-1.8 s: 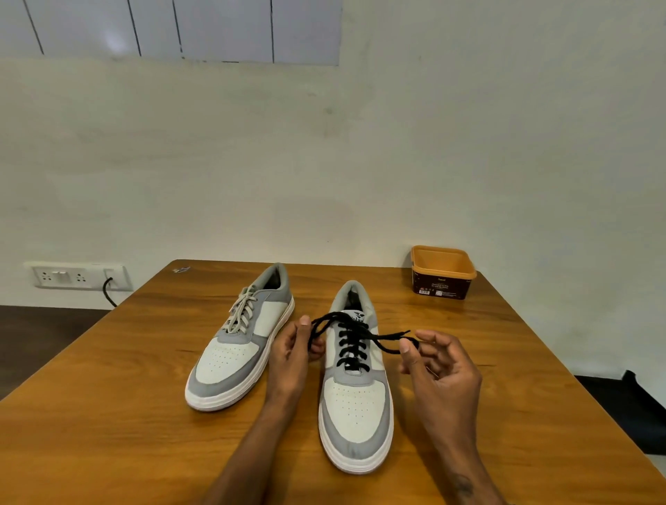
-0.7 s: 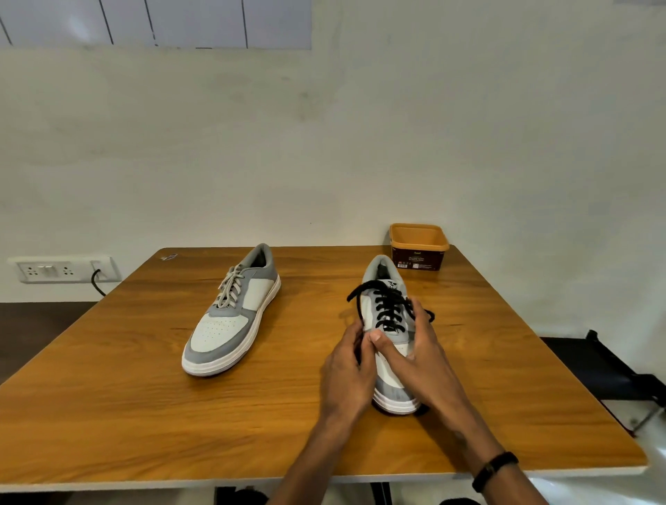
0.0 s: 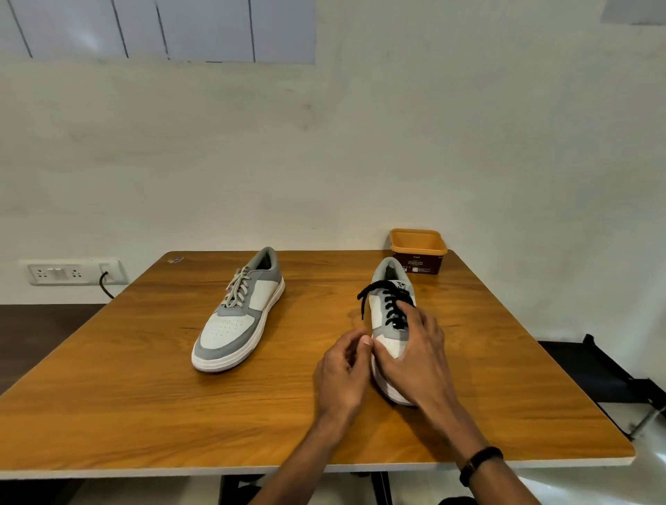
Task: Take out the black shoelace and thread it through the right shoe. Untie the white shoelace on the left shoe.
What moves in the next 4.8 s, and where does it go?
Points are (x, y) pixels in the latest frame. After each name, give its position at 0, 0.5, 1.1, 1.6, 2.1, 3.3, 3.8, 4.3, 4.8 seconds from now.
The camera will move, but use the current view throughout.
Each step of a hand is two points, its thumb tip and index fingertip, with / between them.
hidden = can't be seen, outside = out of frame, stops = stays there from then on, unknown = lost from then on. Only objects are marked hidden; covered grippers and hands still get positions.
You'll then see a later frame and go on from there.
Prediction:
grey and white sneaker with black lace: (393, 333) (400, 319) stops
grey and white sneaker with white lace: (238, 312) (238, 312) (252, 313) (320, 343) (305, 334) stops
white shoelace: (237, 287) (237, 287) (246, 292) (318, 316) (305, 307) (304, 306) (311, 297) stops
left hand: (366, 337)/(367, 324) (338, 340)/(335, 324) (261, 323)/(228, 312) (298, 315)/(295, 315) (288, 275)/(290, 274) (297, 286)/(304, 281) (306, 291)/(307, 282) stops
right hand: (373, 339)/(402, 299) (347, 346)/(354, 312) (297, 336)/(303, 326) (332, 306)/(343, 293) (294, 307)/(294, 284) (312, 288)/(312, 286) (351, 263)/(345, 263) (338, 273)/(337, 264) (326, 276)/(326, 258)

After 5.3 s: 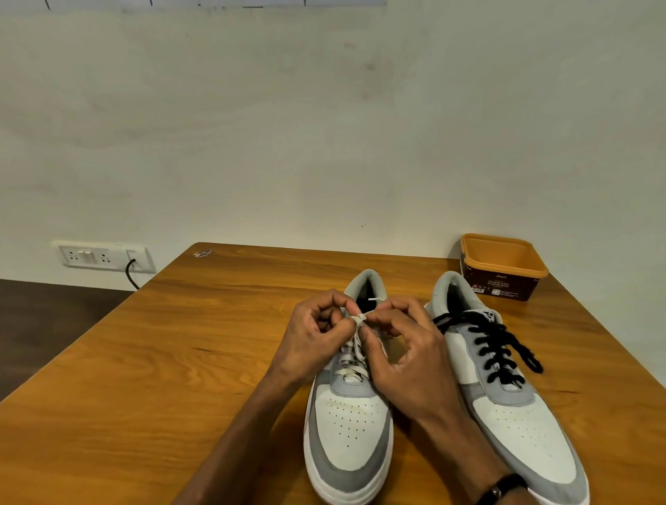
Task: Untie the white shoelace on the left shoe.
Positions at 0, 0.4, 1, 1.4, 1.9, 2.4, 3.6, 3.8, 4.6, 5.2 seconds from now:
white shoelace: (355, 345) (362, 342) (347, 331) (356, 347) (355, 345) (350, 337) (356, 348) (364, 353) (356, 345) (357, 349)
left hand: (353, 320)/(358, 316) (363, 323)/(360, 317) (304, 272)/(310, 274) (365, 313)/(322, 249) (353, 311)/(355, 304) (273, 291)/(264, 281) (325, 294)/(338, 319) (361, 316)/(360, 328) (332, 297)/(332, 301) (346, 318)/(334, 329)
right hand: (364, 331)/(366, 316) (376, 325)/(374, 321) (360, 331)/(366, 303) (371, 323)/(378, 298) (369, 329)/(372, 309) (387, 337)/(381, 344) (406, 335)/(390, 328) (396, 333)/(384, 307) (400, 328)/(389, 312) (401, 327)/(389, 313)

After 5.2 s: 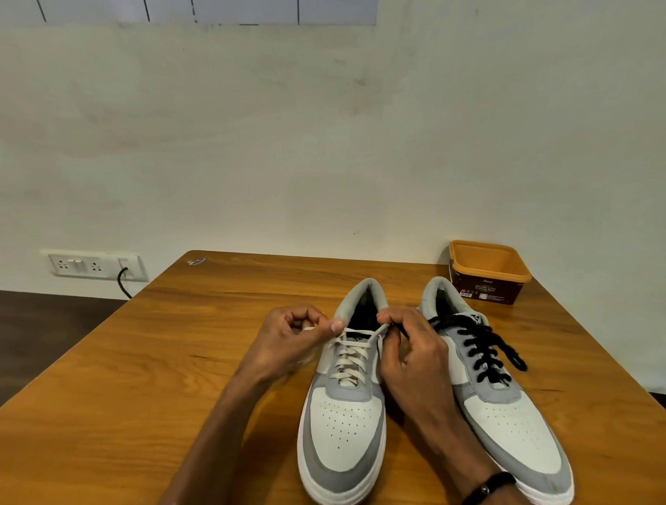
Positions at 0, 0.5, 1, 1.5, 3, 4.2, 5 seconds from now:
left hand: (340, 323)/(329, 334) (261, 300)/(275, 312) (326, 305)/(340, 287) (322, 317)/(347, 311) (320, 302)/(326, 317) (317, 299)/(336, 323) (315, 297)/(336, 330)
right hand: (393, 330)/(382, 317) (388, 331)/(380, 315) (355, 341)/(354, 338) (369, 335)/(373, 314) (344, 344)/(340, 330) (343, 356)/(341, 350) (353, 339)/(352, 329)

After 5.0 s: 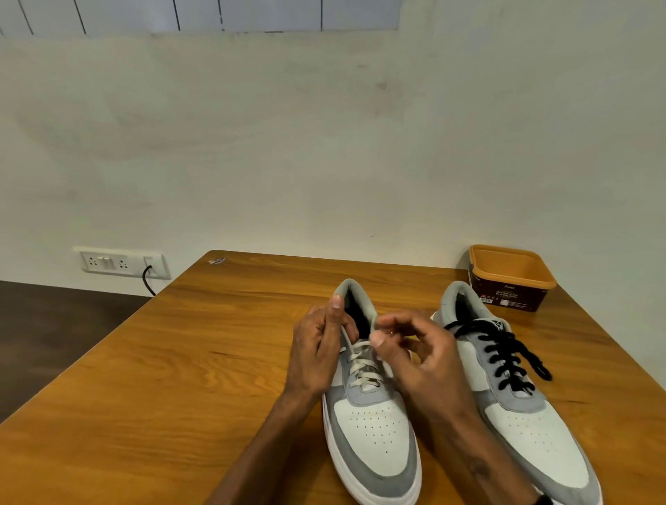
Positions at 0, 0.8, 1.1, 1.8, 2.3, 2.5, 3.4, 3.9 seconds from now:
white shoelace: (365, 363) (370, 360) (361, 362) (374, 356) (380, 361) (373, 362) (370, 353) (356, 345)
left hand: (335, 298)/(355, 331) (338, 297)/(354, 332) (332, 296)/(349, 330) (324, 295)/(352, 338) (370, 321)/(368, 345) (371, 309)/(375, 343) (393, 354)/(376, 352) (310, 285)/(320, 309)
right hand: (372, 341)/(371, 331) (414, 308)/(407, 312) (356, 353)/(353, 334) (423, 304)/(415, 307) (399, 324)/(388, 307) (380, 356)/(364, 314) (366, 377)/(369, 321) (361, 366)/(374, 317)

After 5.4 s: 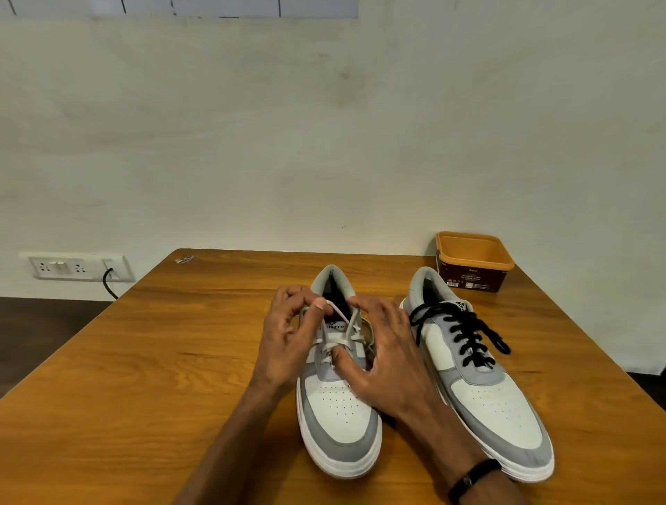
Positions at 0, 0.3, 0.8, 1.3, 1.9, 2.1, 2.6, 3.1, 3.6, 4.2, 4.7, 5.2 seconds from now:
grey and white sneaker with white lace: (337, 372) (336, 372) (335, 372) (336, 372) (335, 374) (336, 376) (340, 426) (344, 436) stops
white shoelace: (338, 335) (319, 344) (328, 347) (335, 347) (331, 346) (336, 347) (346, 402) (351, 418) (346, 416) (353, 417) (355, 414) (351, 406)
left hand: (318, 296)/(326, 306) (251, 293)/(265, 297) (286, 293)/(281, 284) (314, 302)/(330, 310) (294, 302)/(320, 313) (296, 317)/(325, 320) (315, 375)/(328, 373) (330, 405)/(336, 367) (337, 406)/(311, 360) (337, 408)/(312, 360) (335, 406)/(310, 362) (345, 414)/(325, 380)
right hand: (335, 351)/(348, 299) (334, 351)/(346, 303) (337, 344)/(334, 336) (345, 329)/(342, 325) (345, 329)/(338, 331) (363, 325)/(355, 330) (332, 402)/(346, 405) (355, 409)/(376, 449) (362, 411)/(366, 435) (393, 423)/(366, 414) (358, 420)/(362, 404) (369, 398)/(371, 394)

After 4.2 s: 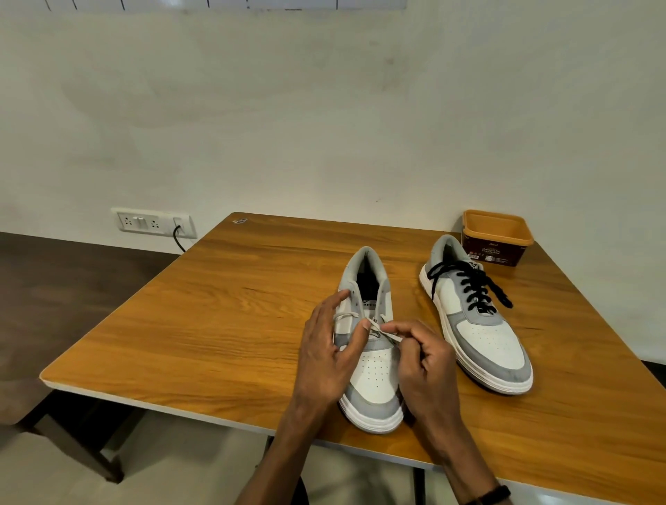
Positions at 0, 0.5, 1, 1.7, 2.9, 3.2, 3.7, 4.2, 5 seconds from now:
white shoelace: (376, 329) (378, 326) (375, 323) (377, 324) (384, 327) (378, 321) (362, 316) (361, 322) (373, 315)
left hand: (365, 321)/(348, 289) (363, 321)/(346, 291) (370, 325)/(357, 303) (361, 326)/(364, 305) (369, 313)/(368, 301) (359, 295)/(363, 316) (272, 271)/(272, 299) (320, 320)/(314, 344) (337, 289)/(339, 290)
right hand: (405, 335)/(386, 328) (379, 329)/(383, 321) (389, 318)/(391, 317) (417, 272)/(407, 279) (369, 341)/(367, 281) (357, 341)/(374, 290) (357, 344)/(381, 292) stops

